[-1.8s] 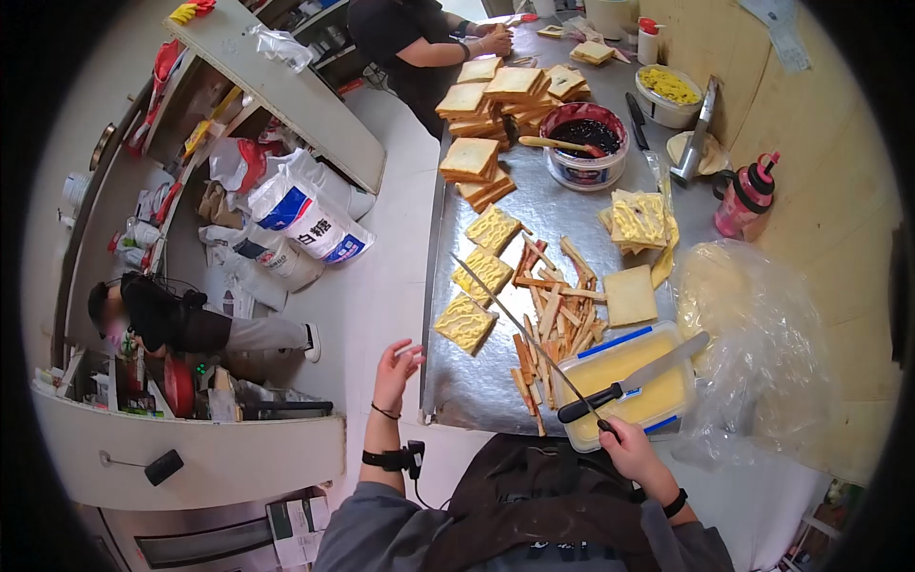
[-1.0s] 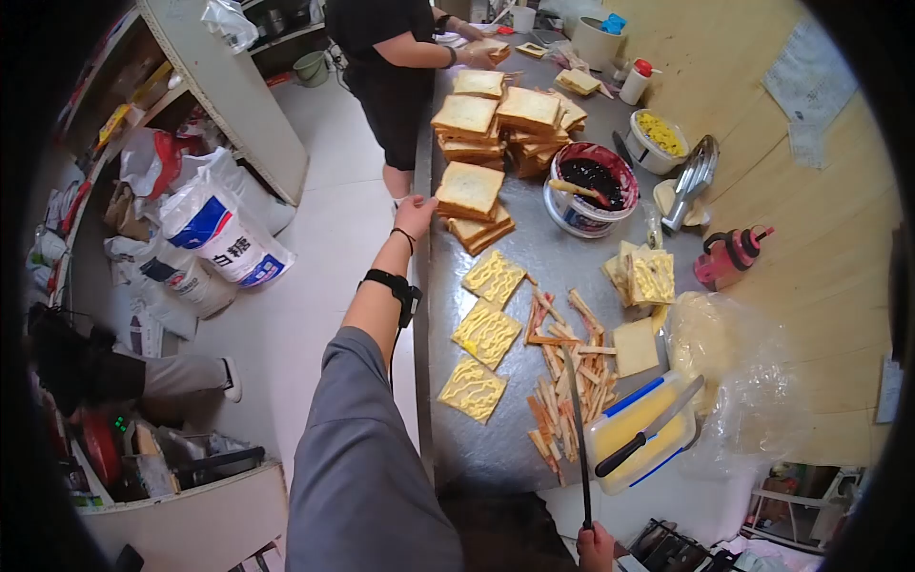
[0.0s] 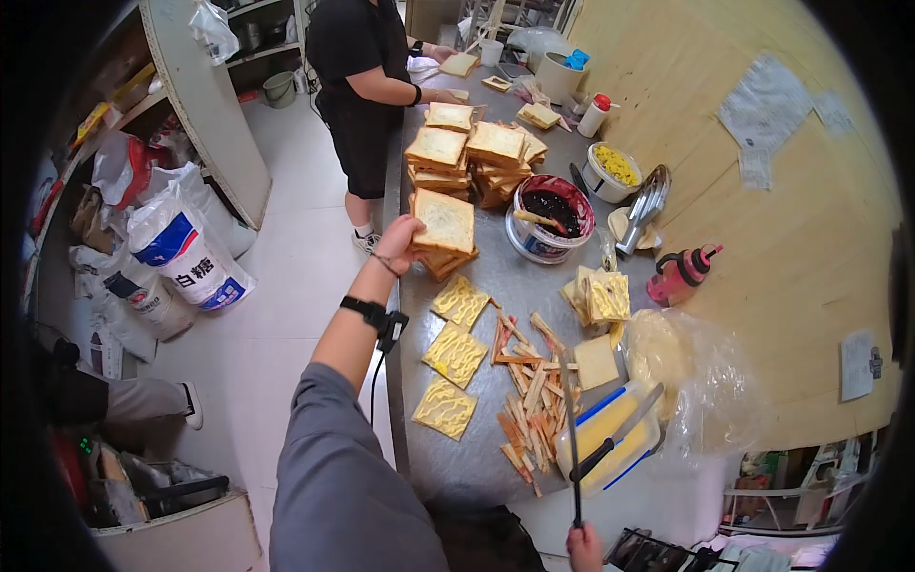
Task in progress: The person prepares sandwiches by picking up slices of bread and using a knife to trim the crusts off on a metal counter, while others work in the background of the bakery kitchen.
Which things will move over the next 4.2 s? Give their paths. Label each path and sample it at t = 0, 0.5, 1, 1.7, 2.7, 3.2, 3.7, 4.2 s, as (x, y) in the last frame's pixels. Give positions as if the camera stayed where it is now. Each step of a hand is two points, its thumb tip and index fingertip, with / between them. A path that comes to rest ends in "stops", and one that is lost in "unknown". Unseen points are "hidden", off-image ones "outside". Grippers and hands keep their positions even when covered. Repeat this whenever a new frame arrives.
long serrated bread knife: (572, 436) (673, 357) (708, 432) (574, 442) (623, 443) (633, 440) (641, 424) (647, 416)
white bread sandwich: (442, 223) (505, 495) (564, 563) (446, 534) (486, 484) stops
pile of bread crust strips: (533, 393) (533, 393) (533, 393) (533, 393) (533, 393) (546, 376) (546, 342) (559, 342)
left hand: (422, 228)/(427, 219) (472, 505)/(488, 455) (535, 569)/(535, 523) (437, 549)/(418, 514) (534, 509)/(527, 473) (545, 418)/(523, 392) (564, 370)/(546, 334) (551, 362)/(549, 331)
right hand: (570, 529)/(568, 539) (574, 495)/(592, 496) (620, 532)/(627, 523) (589, 515)/(588, 521) (622, 513)/(621, 523) (629, 515)/(629, 525) (634, 505)/(633, 517) (636, 495)/(634, 509)

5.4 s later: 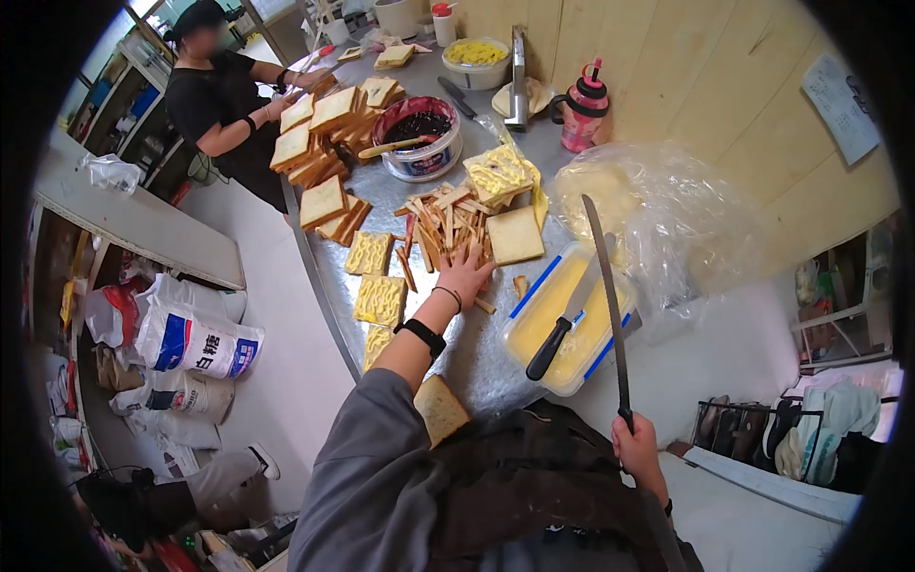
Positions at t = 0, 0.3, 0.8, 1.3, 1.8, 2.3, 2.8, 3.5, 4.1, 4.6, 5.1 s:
long serrated bread knife: (615, 315) (618, 312) (625, 322) (627, 323) (607, 317) (611, 311) (595, 307) (513, 369) (504, 363) stops
white bread sandwich: (440, 410) (440, 410) (440, 410) (440, 410) (440, 410) (440, 410) (440, 410) (461, 383) (459, 368) stops
left hand: (476, 290)/(489, 266) (509, 290)/(524, 275) (502, 296)/(513, 292) (457, 235)/(462, 206) (501, 345)/(500, 332) (482, 304)/(480, 297) (447, 367)/(428, 329) (484, 406)/(462, 371) (484, 378)/(459, 340) (479, 369)/(450, 339) (480, 369)/(450, 338)
right hand: (616, 417)/(617, 434) (613, 421)/(614, 438) (615, 424)/(614, 443) (614, 423)/(614, 442) (606, 419)/(608, 436) (609, 411)/(611, 429) (609, 410)/(615, 427) (582, 430)/(592, 431) (549, 419)/(554, 425) stops

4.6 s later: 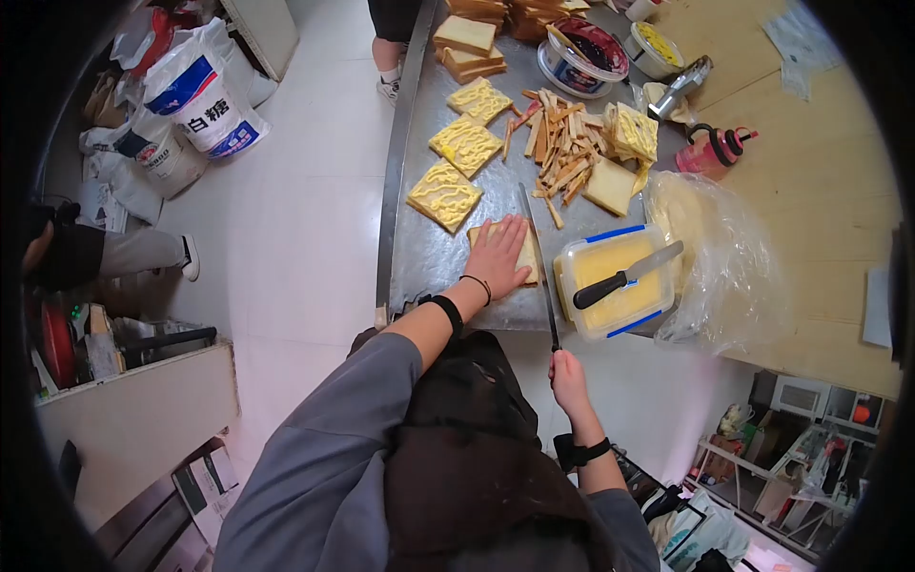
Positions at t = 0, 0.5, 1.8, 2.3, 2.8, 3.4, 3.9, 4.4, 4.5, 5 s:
long serrated bread knife: (543, 275) (542, 273) (546, 281) (543, 280) (550, 274) (546, 278) (548, 280) (546, 303) (545, 295) (545, 305)
right hand: (558, 351)/(551, 367) (554, 350)/(547, 367) (557, 352)/(549, 369) (556, 352)/(549, 370) (560, 350)/(552, 358) (554, 353)/(550, 364) (554, 354)/(550, 363) (551, 380)/(549, 389) (548, 372)/(547, 380) (551, 378)/(555, 385)

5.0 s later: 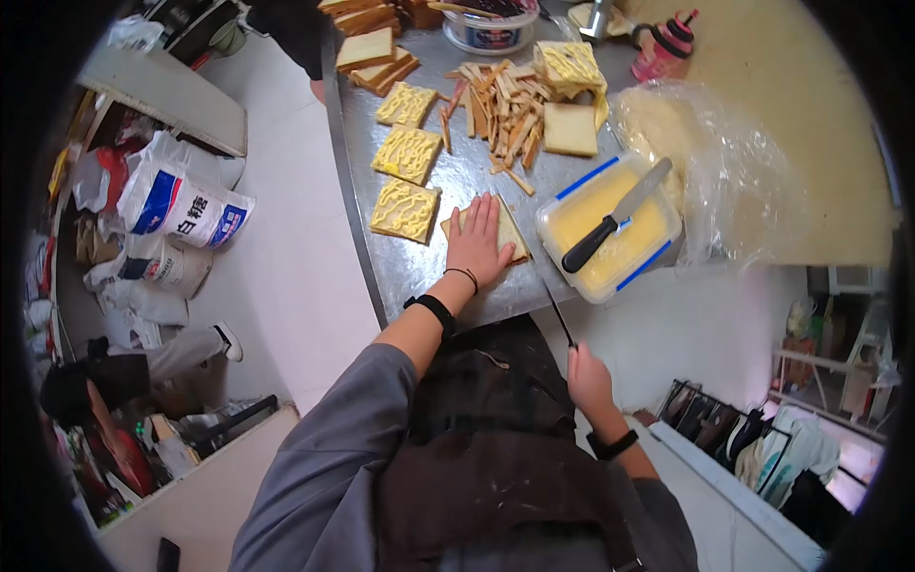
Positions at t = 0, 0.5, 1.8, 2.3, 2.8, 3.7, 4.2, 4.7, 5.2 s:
long serrated bread knife: (540, 279) (541, 283) (534, 293) (533, 295) (533, 271) (531, 264) (539, 255) (536, 248) (536, 239)
white bread sandwich: (486, 236) (491, 235) hidden hidden (493, 236) (483, 244) (483, 242) (487, 258) (486, 263)
right hand: (569, 352)/(577, 357) (563, 352)/(573, 357) (553, 361)/(564, 364) (552, 361)/(563, 364) (555, 340)/(566, 344) (552, 333)/(562, 338) (556, 330)/(561, 328) (553, 318)/(559, 320) (556, 317)/(564, 321)

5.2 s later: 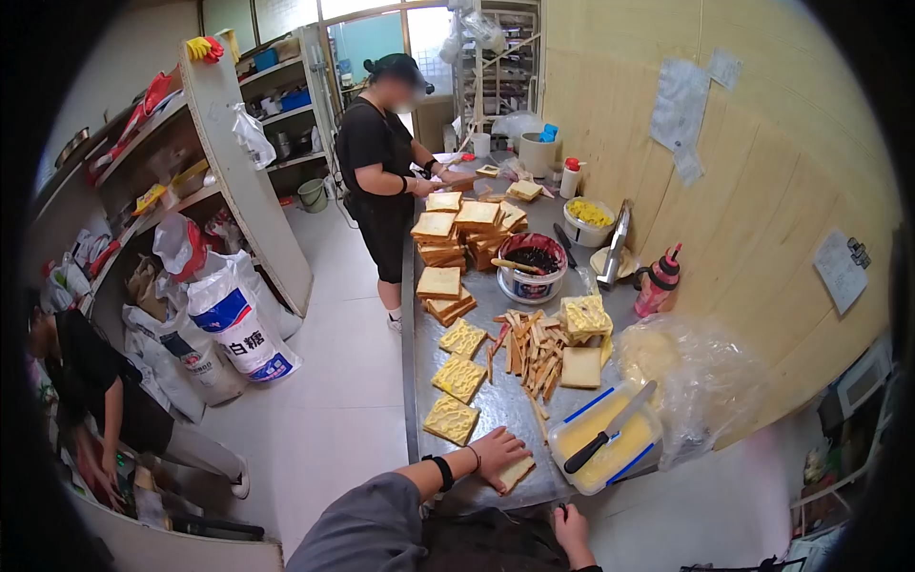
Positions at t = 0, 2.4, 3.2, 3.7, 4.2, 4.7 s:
left hand: (500, 489)/(531, 449) (201, 536)/(198, 532) unknown
right hand: (558, 508)/(564, 511) (203, 445)/(203, 412) unknown

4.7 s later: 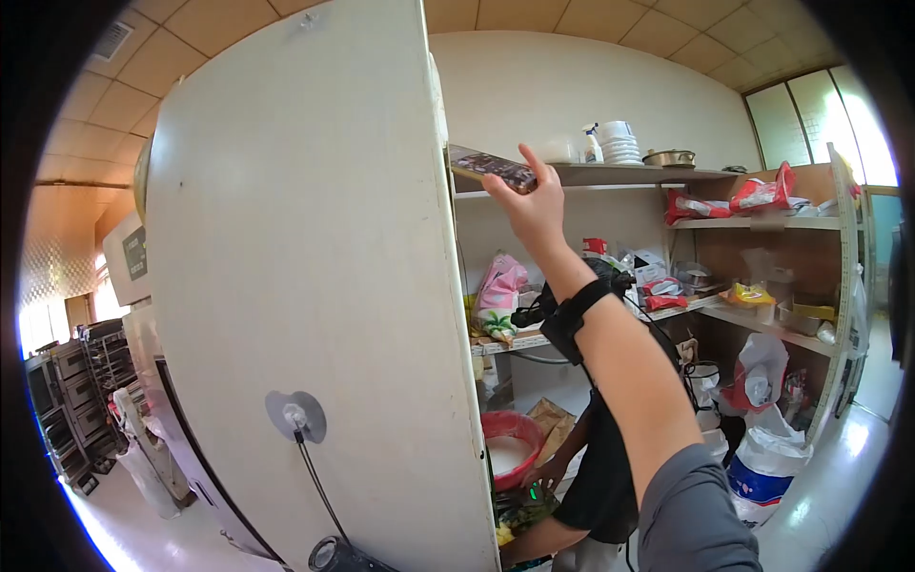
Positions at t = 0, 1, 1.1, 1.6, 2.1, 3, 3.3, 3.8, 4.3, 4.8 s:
smartphone: (490, 169) (875, 402) hidden hidden hidden hidden hidden hidden hidden hidden

